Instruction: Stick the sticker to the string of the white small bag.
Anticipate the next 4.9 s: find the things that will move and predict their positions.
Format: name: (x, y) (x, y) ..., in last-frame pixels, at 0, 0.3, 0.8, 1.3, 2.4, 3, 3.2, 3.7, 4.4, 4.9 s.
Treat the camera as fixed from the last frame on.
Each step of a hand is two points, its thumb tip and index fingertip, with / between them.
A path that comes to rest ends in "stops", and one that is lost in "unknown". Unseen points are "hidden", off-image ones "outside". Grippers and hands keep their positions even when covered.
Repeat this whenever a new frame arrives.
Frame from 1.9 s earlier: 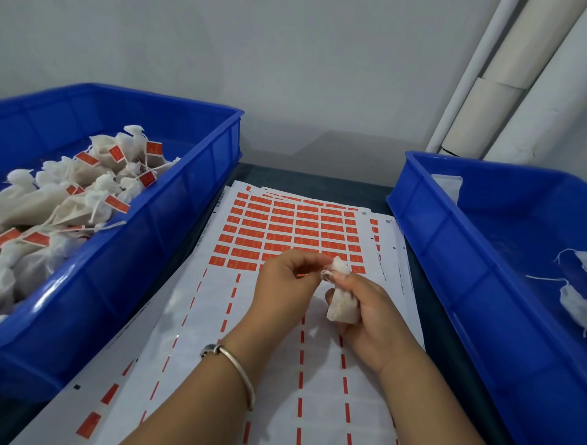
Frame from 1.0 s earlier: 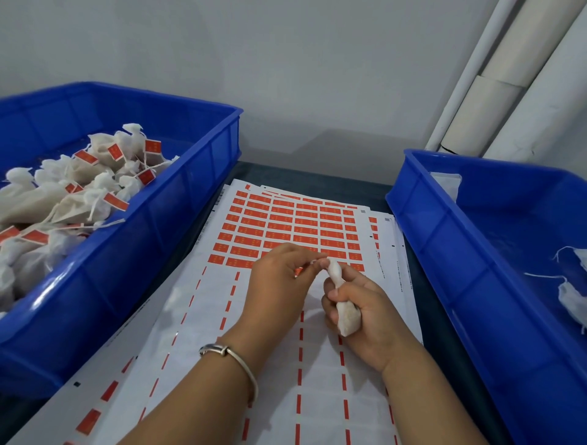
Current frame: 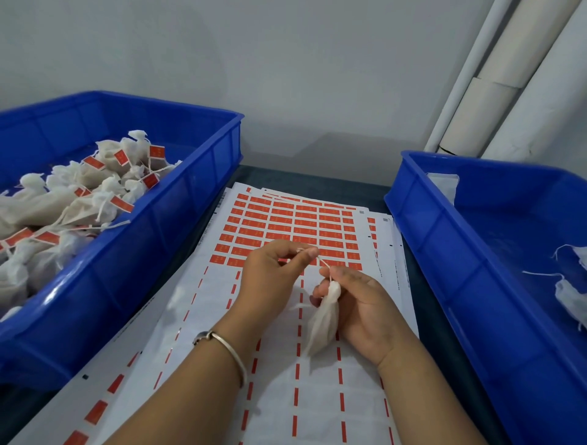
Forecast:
small white drawstring bag: (324, 321) (337, 328) (335, 328) (334, 330) (324, 327) (319, 318) (318, 317) (305, 313) (315, 314) (315, 314)
red and white sticker: hidden (294, 271) (294, 271) hidden hidden hidden hidden (325, 253) (340, 264) (343, 267)
white sheet of red stickers: (280, 321) (280, 321) (280, 321) (280, 333) (266, 330) stops
left hand: (317, 247)/(316, 249) (293, 246)/(289, 239) (314, 278)/(298, 257) (310, 273)/(296, 263) (297, 258)/(292, 260) (284, 247)/(285, 255) (274, 238)/(278, 248) (311, 243)/(324, 249) (324, 253)/(337, 261) (328, 254)/(341, 266)
right hand: (327, 269)/(313, 258) (324, 268)/(315, 265) (321, 269)/(318, 265) (320, 270)/(315, 269) (318, 272)/(310, 267) (329, 264)/(324, 260) (332, 262)/(326, 260) (333, 261)/(324, 261) (351, 252)/(349, 253) (349, 250)/(346, 254)

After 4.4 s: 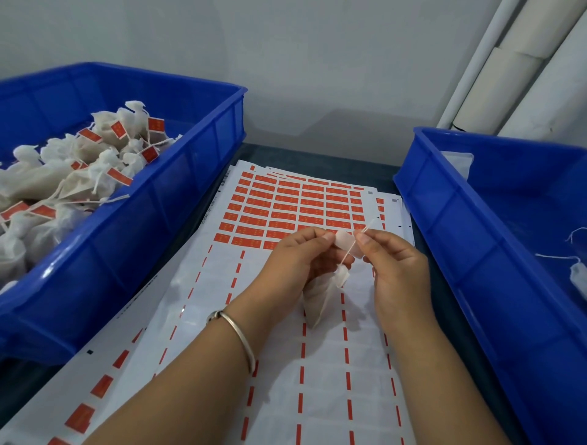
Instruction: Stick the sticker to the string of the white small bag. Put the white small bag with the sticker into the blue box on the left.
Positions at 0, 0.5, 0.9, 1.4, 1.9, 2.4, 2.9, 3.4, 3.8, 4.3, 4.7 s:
small white drawstring bag: (322, 294) (322, 294) (318, 300) (313, 307) (310, 307) (316, 300) (309, 274) (105, 167) outside outside outside
red and white sticker: (349, 243) (352, 246) (357, 251) (355, 257) (341, 253) (345, 253) (333, 224) (75, 56) outside outside outside
left hand: (331, 232)/(345, 241) (337, 233)/(350, 245) (354, 252)/(356, 250) (359, 261)/(357, 260) (351, 258)/(350, 261) (347, 248)/(352, 253) (330, 220)/(335, 229) (73, 62)/(86, 72) outside (31, 190)/(29, 197) (324, 241)/(321, 243)
right hand: (360, 231)/(358, 232) (359, 229)/(356, 232) (361, 232)/(358, 224) (359, 237)/(356, 223) (337, 243)/(345, 227) (354, 244)/(351, 227) (339, 249)/(328, 232) (318, 269)/(309, 261) (324, 263)/(312, 259) (316, 262)/(307, 264) (320, 197)/(323, 204)

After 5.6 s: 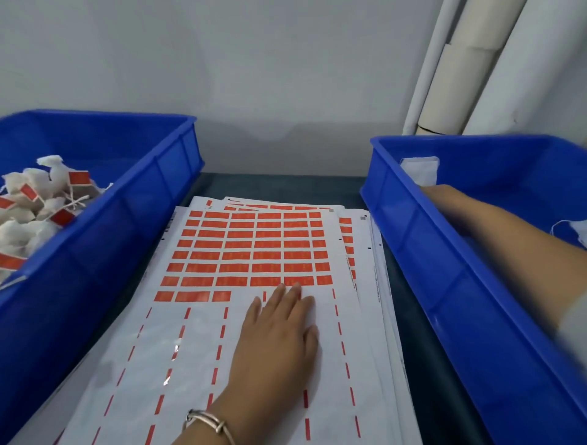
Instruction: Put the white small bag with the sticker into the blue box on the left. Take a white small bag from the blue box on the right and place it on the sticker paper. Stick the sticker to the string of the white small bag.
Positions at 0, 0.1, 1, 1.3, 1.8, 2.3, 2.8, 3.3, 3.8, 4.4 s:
small white drawstring bag: hidden hidden (395, 119) (264, 244) (273, 289) (278, 303) (278, 324) (280, 334) (269, 338) (289, 356)
left hand: (316, 316)/(310, 279) (315, 316)/(309, 278) (310, 303)/(302, 275) (269, 263)/(228, 230) (297, 281)/(284, 273) (303, 288)/(289, 284) (303, 288)/(299, 292) (290, 279)/(293, 291) (278, 276)/(290, 298) (305, 298)/(312, 323)
right hand: (400, 199)/(405, 209) (409, 205)/(409, 211) (406, 104)/(406, 107) (279, 232)/(277, 239) (290, 287)/(280, 284) (308, 268)/(292, 267) (307, 268)/(292, 274) (290, 283)/(287, 291) (295, 287)/(283, 307) (342, 260)/(331, 263)

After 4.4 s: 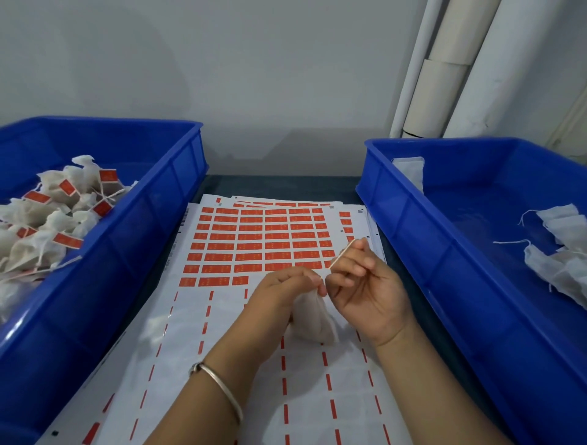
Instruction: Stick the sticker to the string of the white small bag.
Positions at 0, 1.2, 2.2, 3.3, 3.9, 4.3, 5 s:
small white drawstring bag: (313, 317) (337, 278) (306, 293) (324, 306) (328, 296) (326, 301) (330, 304)
left hand: (322, 272)/(331, 288) (272, 245)/(272, 251) (297, 254)/(303, 264) (289, 282)/(295, 270) (312, 264)/(312, 256) (309, 260)/(309, 260) (267, 242)/(265, 247)
right hand: (354, 235)/(344, 240) (329, 258)/(324, 242) (283, 294)/(282, 287) (307, 283)/(294, 268) (313, 272)/(310, 255) (302, 279)/(295, 267) (309, 303)/(295, 255)

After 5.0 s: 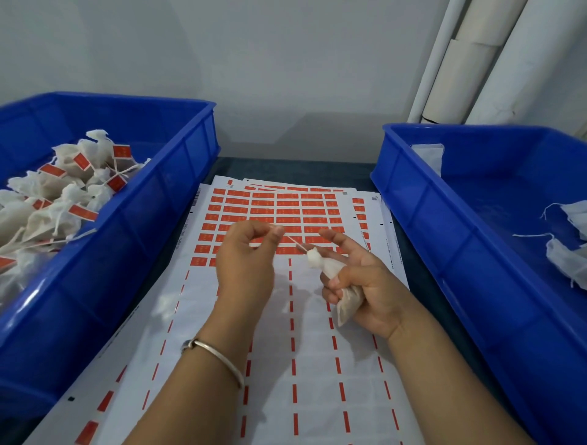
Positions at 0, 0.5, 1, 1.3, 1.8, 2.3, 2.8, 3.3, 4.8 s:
small white drawstring bag: (343, 289) (315, 304) (320, 306) (290, 285) (273, 287) (272, 291) (275, 290) (272, 290) (250, 300)
red and white sticker: (238, 263) (238, 263) (238, 263) (238, 263) (238, 263) hidden hidden hidden (260, 251)
white sheet of red stickers: (275, 307) (275, 307) (275, 307) (258, 303) (246, 309) (244, 311) (240, 309) (236, 314) (236, 314)
left hand: (280, 224)/(278, 229) (293, 224)/(292, 229) (253, 232)/(250, 228) (263, 270)/(240, 239) (260, 271)/(249, 245) (258, 267)/(256, 254) (254, 263)/(255, 255) (242, 249)/(240, 250) (249, 242)/(256, 246)
right hand: (321, 287)/(309, 238) (312, 254)/(295, 244) (306, 255)/(291, 245) (269, 228)/(261, 223) (265, 238)/(256, 230) (265, 247)/(255, 240) (264, 245)/(257, 240) (266, 240)/(254, 239) (269, 232)/(266, 233)

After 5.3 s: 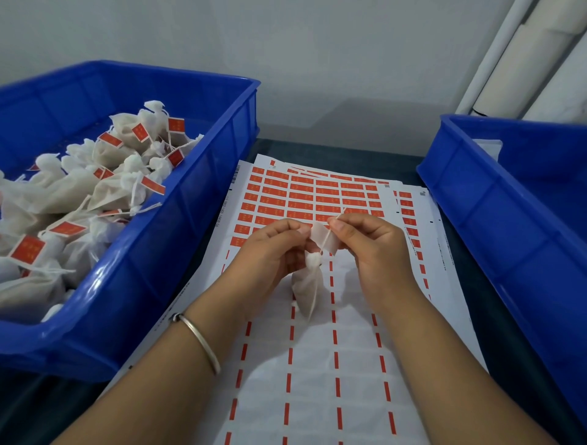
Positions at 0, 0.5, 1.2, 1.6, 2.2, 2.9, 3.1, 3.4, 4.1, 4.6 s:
small white drawstring bag: (307, 285) (304, 288) (298, 293) (297, 293) (296, 292) (288, 283) (292, 282) (295, 282) (291, 221) outside
red and white sticker: (325, 238) (331, 242) (328, 250) (326, 249) (327, 248) (310, 239) (318, 234) (317, 233) hidden hidden
left hand: (307, 228)/(317, 235) (323, 242)/(333, 242) (332, 254)/(336, 238) (332, 255)/(325, 245) (323, 239)/(329, 236) (306, 228)/(311, 228) (311, 229)/(313, 230) (313, 225)/(312, 228) (274, 180)/(276, 176) outside
right hand: (333, 216)/(332, 216) (333, 216)/(331, 216) (331, 221)/(327, 220) (330, 221)/(325, 218) (327, 220)/(321, 220) (314, 230)/(314, 231) (318, 227)/(321, 228) (315, 225)/(319, 225) (331, 223)/(309, 237) (321, 237)/(299, 256)

